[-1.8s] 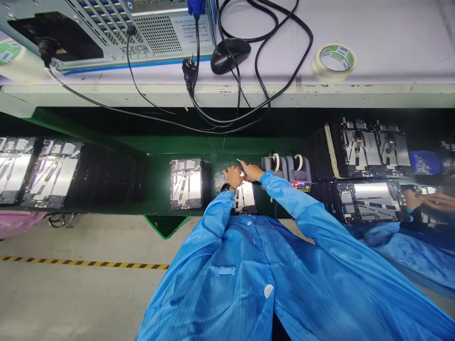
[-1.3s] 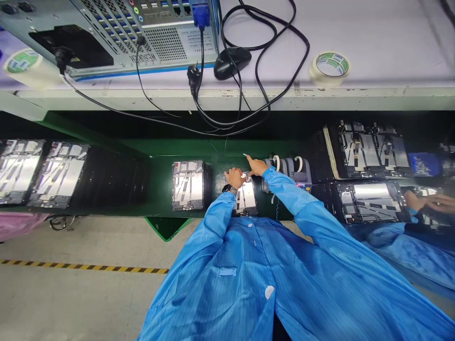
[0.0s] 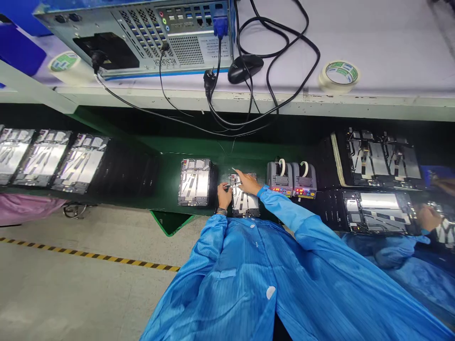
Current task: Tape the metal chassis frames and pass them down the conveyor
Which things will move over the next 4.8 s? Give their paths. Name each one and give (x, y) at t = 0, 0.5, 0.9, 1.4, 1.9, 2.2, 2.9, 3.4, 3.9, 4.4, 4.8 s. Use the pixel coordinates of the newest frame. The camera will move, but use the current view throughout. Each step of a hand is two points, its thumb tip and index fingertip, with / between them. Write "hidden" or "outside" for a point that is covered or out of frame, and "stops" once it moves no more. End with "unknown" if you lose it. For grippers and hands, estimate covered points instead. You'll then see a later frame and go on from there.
small strip of tape: (234, 170) (231, 168) (229, 169) (233, 171) (235, 184) (234, 185) (234, 184) (236, 183) hidden hidden hidden
right hand: (241, 185)/(236, 169) (238, 179)/(231, 169) (238, 179)/(229, 169) (239, 181)/(232, 171) (238, 189)/(236, 183) (238, 186)/(235, 183) (239, 181)/(237, 182) (241, 186)/(237, 183) (242, 188)/(235, 181) (244, 191)/(238, 186) (254, 202)/(257, 193)

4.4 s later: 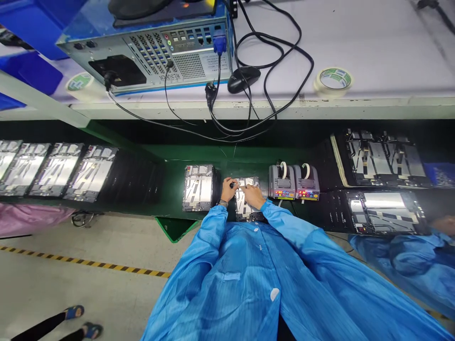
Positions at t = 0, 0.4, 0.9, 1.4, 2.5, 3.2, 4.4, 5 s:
metal chassis frame: (247, 199) (248, 199) (243, 196) (197, 185) stops
small strip of tape: hidden hidden hidden (280, 206) (283, 204) (242, 189) (239, 188) (239, 187)
left hand: (238, 185)/(238, 184) (238, 192)/(235, 183) (238, 204)/(228, 194) unknown
right hand: (247, 195)/(241, 190) (257, 205)/(260, 196) (251, 208)/(249, 199) (209, 198)/(208, 187) (281, 206)/(279, 208) (244, 193)/(244, 194) stops

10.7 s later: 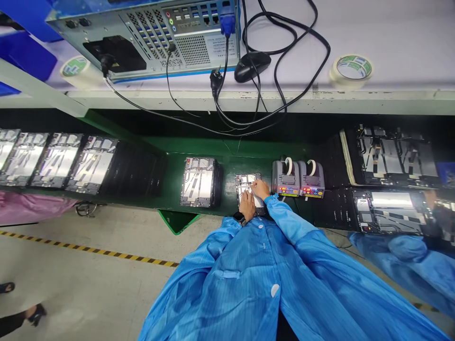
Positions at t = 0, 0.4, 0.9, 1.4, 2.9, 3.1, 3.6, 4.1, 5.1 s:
left hand: (255, 205)/(253, 192) (255, 205)/(253, 192) (256, 205)/(253, 193) (240, 187)/(237, 184) unknown
right hand: (252, 185)/(253, 187) (252, 186)/(253, 186) (246, 186)/(254, 185) (254, 188)/(258, 194) (303, 205)/(305, 207) (299, 205)/(301, 207) (299, 207)/(302, 208) (297, 208)/(300, 208) (297, 218)/(302, 215)

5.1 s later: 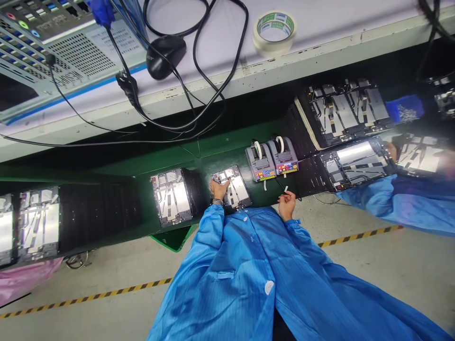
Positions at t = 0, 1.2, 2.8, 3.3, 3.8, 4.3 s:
small strip of tape: (286, 189) (285, 191) (281, 189) (248, 183) (241, 166) (235, 160)
right hand: (282, 197)/(286, 192) (281, 199)/(285, 194) (269, 195)/(279, 191) (239, 196)/(247, 184) (238, 180)/(241, 167) (234, 175)/(235, 161)

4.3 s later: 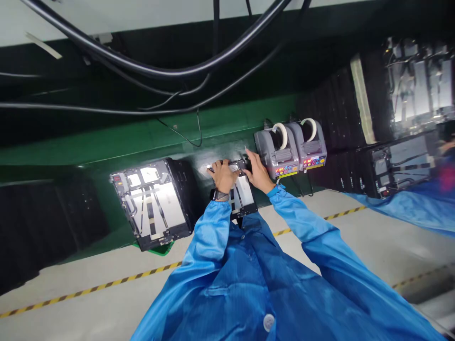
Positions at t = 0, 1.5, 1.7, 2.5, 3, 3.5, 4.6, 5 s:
small strip of tape: (247, 149) (244, 153) (244, 152) (257, 153) (253, 154) (220, 165) (209, 166) (216, 167)
left hand: (239, 169)/(230, 162) (239, 168)/(230, 163) (238, 169)/(230, 163) (240, 169)/(230, 163) (234, 165)/(227, 160) (214, 186)/(210, 182) (216, 182)/(214, 181) (217, 180)/(213, 180)
right hand: (245, 169)/(247, 150) (244, 173)/(244, 152) (244, 173)/(244, 152) (245, 170)/(256, 153) (242, 173)/(253, 156) (221, 180)/(221, 163) (220, 177)/(207, 167) (222, 179)/(217, 168)

